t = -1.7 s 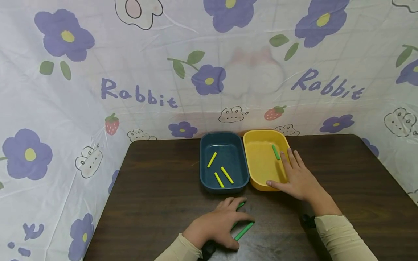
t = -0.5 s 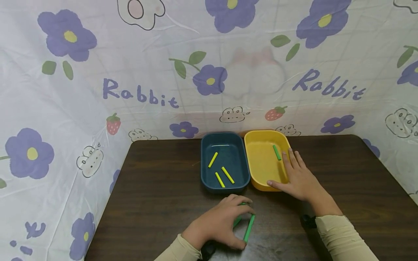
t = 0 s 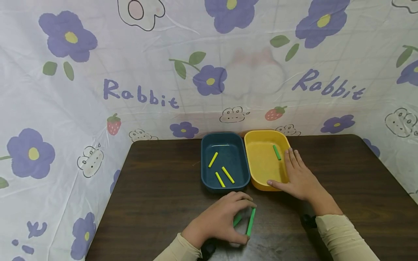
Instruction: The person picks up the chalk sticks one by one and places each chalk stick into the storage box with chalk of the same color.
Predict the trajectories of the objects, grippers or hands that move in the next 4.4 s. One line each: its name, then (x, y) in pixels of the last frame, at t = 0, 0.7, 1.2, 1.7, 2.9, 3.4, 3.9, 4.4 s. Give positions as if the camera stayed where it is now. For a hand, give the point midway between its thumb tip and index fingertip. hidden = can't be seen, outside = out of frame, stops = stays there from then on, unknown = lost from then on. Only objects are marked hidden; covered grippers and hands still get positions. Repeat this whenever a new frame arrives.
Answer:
green chalk stick: (251, 223) (251, 222) (251, 220) (253, 215) (251, 206) (253, 203) (254, 197) (254, 191)
left hand: (252, 213) (252, 213) (252, 211) (254, 206) (252, 197) (254, 196) (255, 191) (255, 185)

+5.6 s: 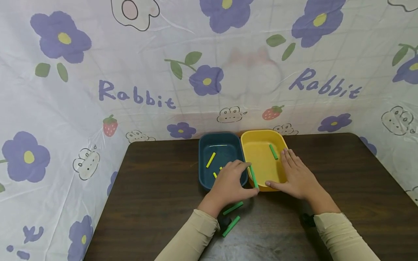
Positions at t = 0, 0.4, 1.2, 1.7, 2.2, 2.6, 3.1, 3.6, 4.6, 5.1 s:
green chalk stick: (254, 178) (254, 174) (254, 172) (254, 173) (282, 172) stops
left hand: (254, 172) (254, 170) (254, 168) (254, 168) (254, 167) (253, 168) (253, 178) (251, 184) (247, 197) (245, 202)

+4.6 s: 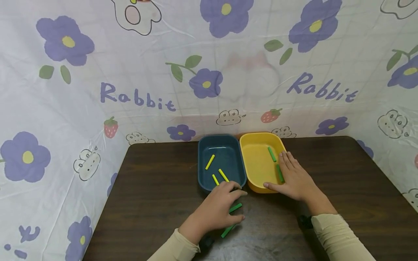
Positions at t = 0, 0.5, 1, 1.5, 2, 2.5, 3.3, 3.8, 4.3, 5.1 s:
green chalk stick: (228, 231) (228, 231) (228, 231) (228, 231) (228, 231) (228, 231) (228, 231) (228, 232) (233, 230) (236, 226)
left hand: (246, 198) (244, 203) (240, 211) (236, 213) (235, 216) (232, 220) (230, 221) (233, 224) (237, 223) (240, 218)

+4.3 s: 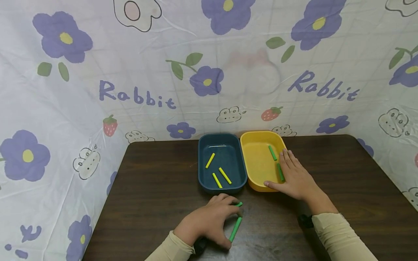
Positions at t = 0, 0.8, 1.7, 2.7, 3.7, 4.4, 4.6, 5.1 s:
green chalk stick: (236, 229) (240, 225) (242, 212) (244, 204) (247, 189) (249, 180) (250, 180) (252, 178)
left hand: (238, 221) (242, 216) (242, 205) (244, 194) (246, 182) (246, 174) stops

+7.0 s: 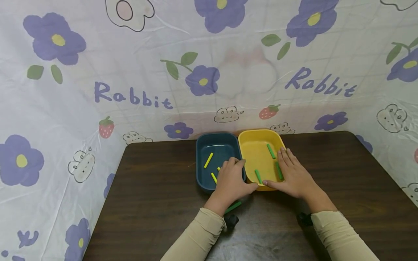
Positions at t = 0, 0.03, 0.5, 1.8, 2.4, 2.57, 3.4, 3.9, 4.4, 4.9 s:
green chalk stick: (233, 207) (233, 207) (233, 207) (233, 207) (233, 207) (233, 207) hidden hidden (237, 218) (238, 219)
left hand: (250, 168) (250, 168) (251, 171) (253, 184) (253, 195) (252, 196) (241, 202) (239, 203) (237, 209) (238, 209)

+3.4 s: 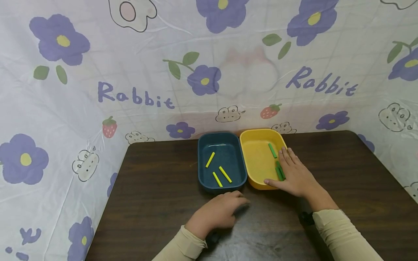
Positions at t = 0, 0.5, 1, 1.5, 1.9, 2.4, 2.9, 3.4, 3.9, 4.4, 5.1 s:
green chalk stick: hidden hidden (238, 215) (240, 215) (239, 215) (240, 215) (239, 215) (239, 215) (241, 214) (245, 211) (248, 208)
left hand: (242, 201) (240, 202) (238, 208) (240, 208) (239, 208) (242, 209) (240, 209) (241, 209) (243, 208) (249, 204) (252, 201)

